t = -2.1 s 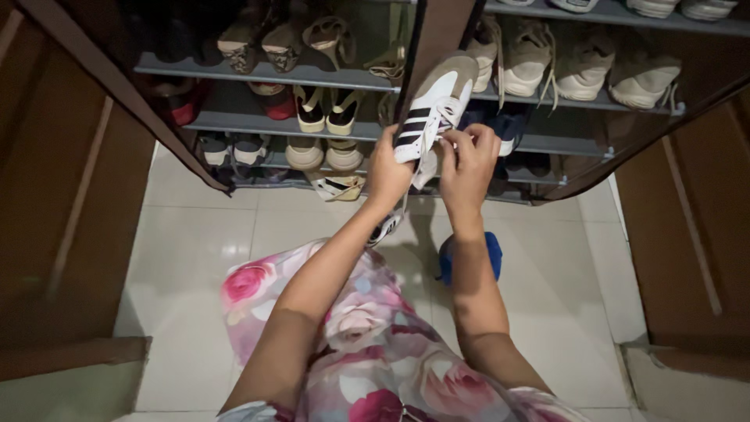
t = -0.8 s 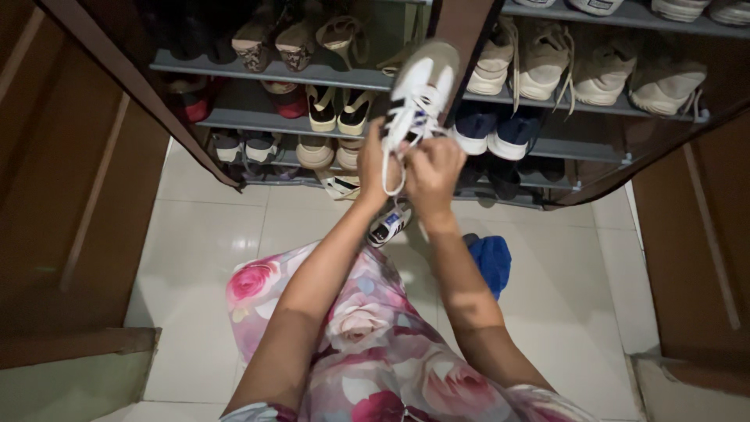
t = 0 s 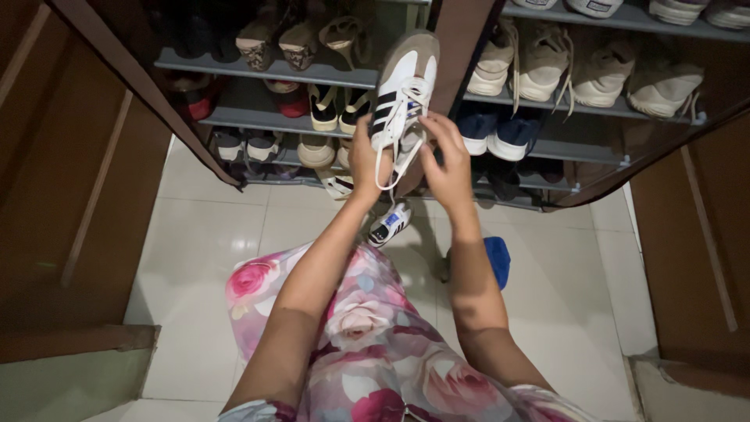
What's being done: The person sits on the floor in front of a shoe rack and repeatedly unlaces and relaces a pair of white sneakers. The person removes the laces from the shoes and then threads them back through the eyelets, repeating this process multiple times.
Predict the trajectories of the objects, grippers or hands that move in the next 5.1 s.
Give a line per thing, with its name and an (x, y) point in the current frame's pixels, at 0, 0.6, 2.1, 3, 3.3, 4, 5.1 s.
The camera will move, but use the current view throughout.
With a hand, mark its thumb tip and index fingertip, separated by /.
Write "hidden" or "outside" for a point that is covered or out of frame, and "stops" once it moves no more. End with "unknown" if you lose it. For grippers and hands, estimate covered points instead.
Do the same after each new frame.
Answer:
white sneaker with black stripes: (404, 103) (406, 112) (369, 159) (366, 159) (358, 153) (368, 158) (357, 152)
white shoelace: (396, 129) (407, 135) (355, 168) (357, 163) (348, 169) (355, 165) (344, 166)
left hand: (390, 132)/(376, 114) (383, 141)/(373, 120) (358, 175)/(359, 168) (356, 175)/(356, 169) stops
right hand: (428, 150)/(422, 118) (421, 136)/(425, 127) (385, 157)/(385, 140) (392, 142)/(394, 130) (359, 167)/(358, 155) (385, 151)/(384, 134) (367, 165)/(361, 148)

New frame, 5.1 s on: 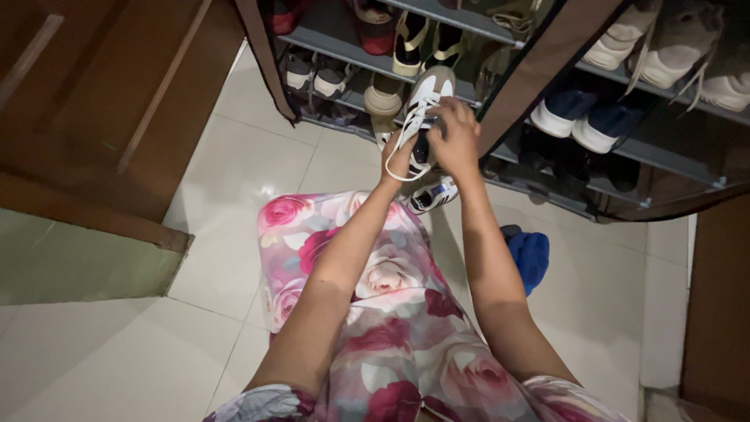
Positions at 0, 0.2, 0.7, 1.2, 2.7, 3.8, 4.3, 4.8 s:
white sneaker with black stripes: (424, 115) (427, 115) (418, 112) (425, 116) (435, 122) (441, 121) (466, 118) (453, 141)
white shoelace: (412, 123) (416, 119) (413, 117) (417, 123) (433, 136) (432, 132) (461, 131) (451, 144)
left hand: (414, 136)/(413, 129) (415, 136)/(414, 129) (408, 132)/(408, 125) (415, 138)/(408, 127) (418, 146)/(410, 126) (423, 144)/(418, 131) (452, 149)/(447, 129) (435, 159)/(431, 144)
right hand: (436, 128)/(436, 109) (424, 127)/(429, 118) (454, 106)/(446, 108) (434, 121)/(444, 108) (458, 104)/(465, 100) (458, 129)/(462, 122) (487, 127)/(493, 121) (498, 128)/(498, 122)

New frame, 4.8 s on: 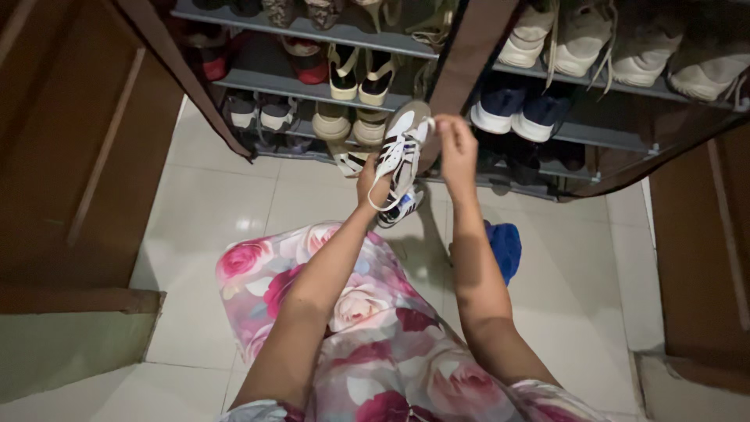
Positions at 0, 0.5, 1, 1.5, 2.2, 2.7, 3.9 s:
white sneaker with black stripes: (403, 147) (395, 137) (389, 130) (378, 132) (397, 133) (402, 115) (385, 107)
white shoelace: (398, 152) (391, 151) (386, 140) (377, 139) (389, 143) (393, 139) (396, 102)
left hand: (389, 167)/(382, 154) (385, 162)/(377, 148) (385, 153)/(377, 145) (374, 152)/(362, 145) (382, 154)/(382, 147) (392, 149)/(384, 135) (359, 134)/(358, 123)
right hand: (438, 128)/(437, 123) (414, 139)/(415, 135) (412, 137)/(410, 123) (413, 136)/(410, 140) (420, 116)/(425, 114) (411, 122)/(415, 116) (459, 78)/(468, 52)

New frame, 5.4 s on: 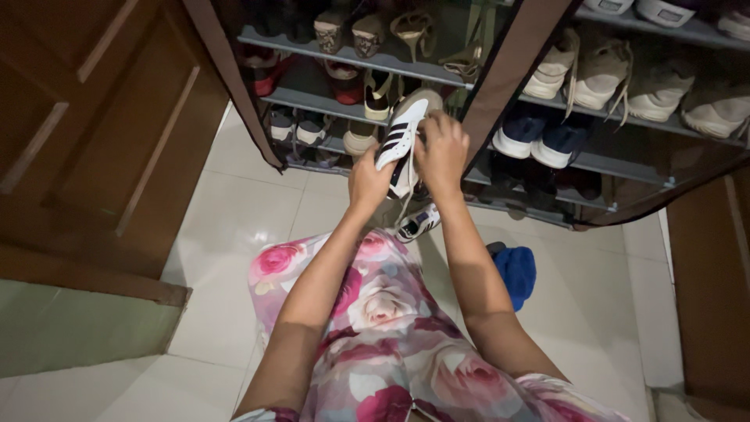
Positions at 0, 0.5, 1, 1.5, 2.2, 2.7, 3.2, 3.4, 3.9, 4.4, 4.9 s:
white sneaker with black stripes: (405, 135) (403, 144) (404, 128) (401, 126) (399, 101) (393, 109) (389, 121) (387, 123) (382, 120) (381, 112) (388, 113)
white shoelace: (414, 164) (403, 137) (412, 154) (409, 136) (408, 132) (400, 128) (393, 156) (390, 152) (388, 144) (391, 133) (400, 141)
left hand: (397, 157)/(381, 143) (382, 155)/(382, 148) (389, 151)/(378, 135) (385, 145)/(380, 131) (381, 127)/(373, 111) (374, 133)/(366, 120) (368, 144)/(362, 128) (366, 141)/(362, 128) (358, 142)/(354, 132) (360, 136)/(355, 121) (365, 135)/(359, 122)
right hand: (415, 139)/(422, 126) (432, 134)/(434, 128) (416, 124)/(426, 115) (426, 113)/(432, 113) (421, 97)/(421, 91) (414, 100)/(420, 87) (403, 116)/(408, 110) (400, 124)/(406, 120) (397, 128)/(399, 125) (402, 116)/(407, 112) (394, 120)/(398, 114)

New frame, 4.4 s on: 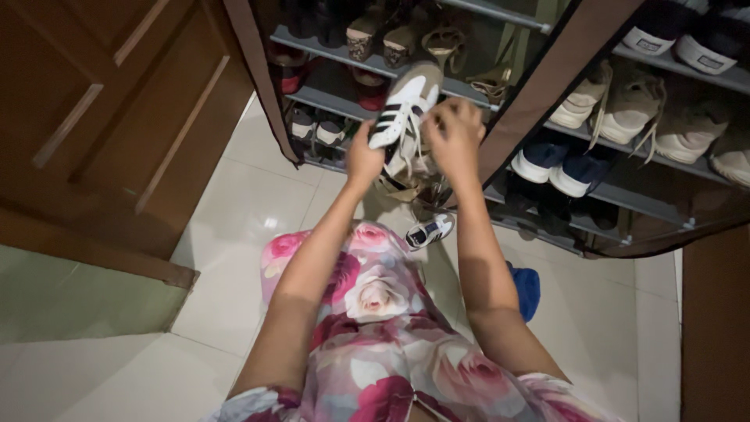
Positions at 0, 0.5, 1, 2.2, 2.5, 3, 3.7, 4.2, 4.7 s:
white sneaker with black stripes: (404, 117) (411, 118) (406, 117) (416, 123) (414, 112) (408, 130) (427, 120) (437, 137) (398, 158)
white shoelace: (414, 138) (420, 147) (413, 146) (426, 150) (427, 157) (421, 176) (441, 167) (445, 180) (487, 143)
left hand: (381, 139)/(378, 123) (387, 138)/(382, 125) (384, 137)/(379, 123) (397, 143)/(394, 135) (389, 138)/(386, 120) (387, 148)/(383, 135) (412, 147)/(403, 131) (419, 157)/(411, 140) (385, 175)/(376, 167)
right hand: (426, 122)/(432, 119) (418, 126)/(423, 120) (423, 123)/(426, 118) (438, 147)/(431, 151) (433, 122)/(435, 121) (418, 130)/(421, 130) (453, 130)/(459, 123) (465, 138)/(466, 136) (523, 119)/(518, 123)

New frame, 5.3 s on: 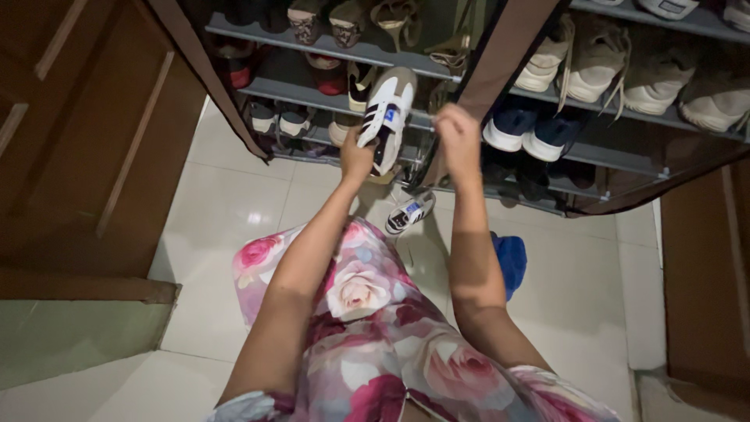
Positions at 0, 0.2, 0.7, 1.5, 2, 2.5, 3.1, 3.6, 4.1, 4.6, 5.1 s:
white sneaker with black stripes: (386, 117) (383, 114) (404, 107) (413, 129) (406, 159) (419, 224) (436, 223) stops
white shoelace: (437, 135) (473, 130) (407, 257) stops
white sneaker with black stripes: (410, 212) (410, 212) (410, 212) (410, 212) (410, 212) (410, 212) (410, 212) (407, 202) (404, 202) (409, 198) (409, 194)
left hand: (375, 138)/(366, 126) (373, 140)/(362, 129) (389, 134)/(384, 121) (394, 138)/(394, 136) (404, 143)/(393, 133) (416, 199)/(408, 180) (394, 176)/(396, 174) (399, 190)/(397, 187) stops
right hand: (441, 121)/(438, 127) (490, 111)/(481, 120) (426, 126)/(434, 96) (439, 121)/(440, 122) (413, 149)/(429, 125) (425, 209)/(428, 197) (398, 224)/(400, 215) (406, 216)/(407, 209) (396, 223)/(395, 217) (404, 211)/(405, 207) (387, 205)/(384, 199)

